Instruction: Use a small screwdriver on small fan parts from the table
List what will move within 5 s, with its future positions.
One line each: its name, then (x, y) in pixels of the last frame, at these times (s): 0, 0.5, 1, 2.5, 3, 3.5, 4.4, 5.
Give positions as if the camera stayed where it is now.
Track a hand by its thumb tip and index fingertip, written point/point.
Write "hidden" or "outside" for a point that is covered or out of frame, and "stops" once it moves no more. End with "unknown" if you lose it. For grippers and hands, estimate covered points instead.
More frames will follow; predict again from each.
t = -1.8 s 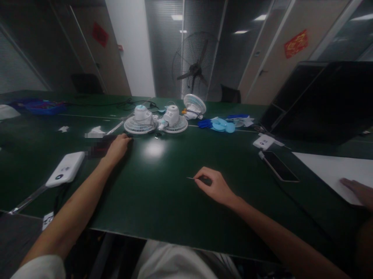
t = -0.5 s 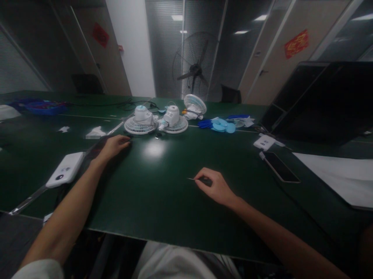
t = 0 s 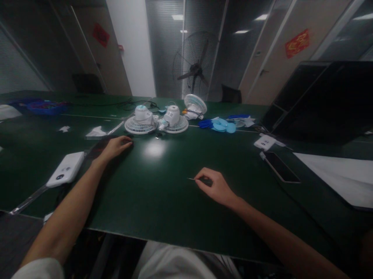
small black fan part: hidden hidden hidden (128, 142) (128, 142) (128, 142) (143, 146) (185, 177)

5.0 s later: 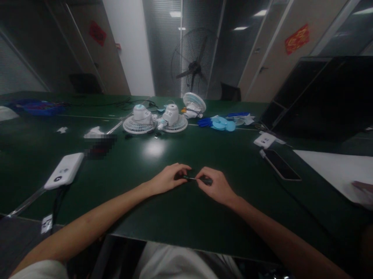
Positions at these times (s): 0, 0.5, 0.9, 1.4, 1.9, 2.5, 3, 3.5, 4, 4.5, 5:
small black fan part: (185, 177) (185, 177) (185, 178) (187, 178) (159, 151) (135, 142) (136, 143) (135, 146) stops
left hand: (186, 182)/(192, 171) (186, 182)/(192, 171) (187, 184)/(193, 172) (187, 183)/(192, 173) (161, 153)/(162, 149) (135, 141)/(136, 139) (134, 142)/(135, 139) (133, 142)/(135, 142) (131, 138)/(133, 136) (135, 142)/(134, 138) (136, 144)/(135, 141)

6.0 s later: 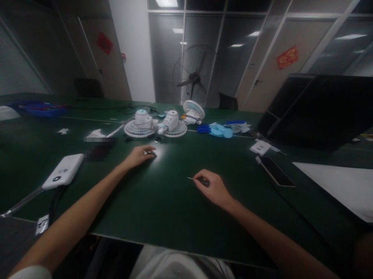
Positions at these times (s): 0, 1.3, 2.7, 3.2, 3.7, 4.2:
small black fan part: (151, 154) (179, 177) hidden hidden (139, 146) (182, 178)
left hand: (155, 157)/(156, 151) (178, 179)/(182, 175) (138, 149)/(136, 146) (139, 149)/(135, 145) (142, 149)/(142, 145) (178, 181)/(188, 172)

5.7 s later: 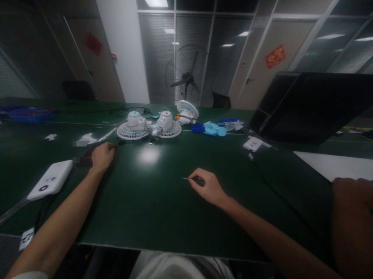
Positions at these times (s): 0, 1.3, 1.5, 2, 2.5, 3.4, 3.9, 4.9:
small black fan part: hidden (179, 180) (179, 180) (181, 182) (137, 150) (158, 165) (174, 176) (176, 179)
left hand: (120, 146)/(117, 148) (179, 184)/(181, 181) (179, 183)/(181, 181) (181, 185)/(183, 181) (137, 151)/(137, 150) (131, 151)/(129, 150) (173, 179)/(178, 171) (176, 183)/(181, 177)

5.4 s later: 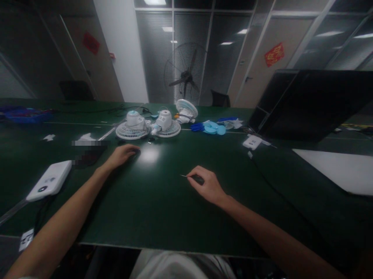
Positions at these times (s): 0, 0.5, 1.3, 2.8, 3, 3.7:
small black fan part: (137, 152) (132, 150) (132, 151) (175, 178) (176, 179) (170, 170)
left hand: (138, 154)/(139, 150) (125, 149)/(123, 147) (131, 148)/(131, 145) (178, 182)/(180, 179) (178, 183)/(180, 180) (167, 171)/(169, 168)

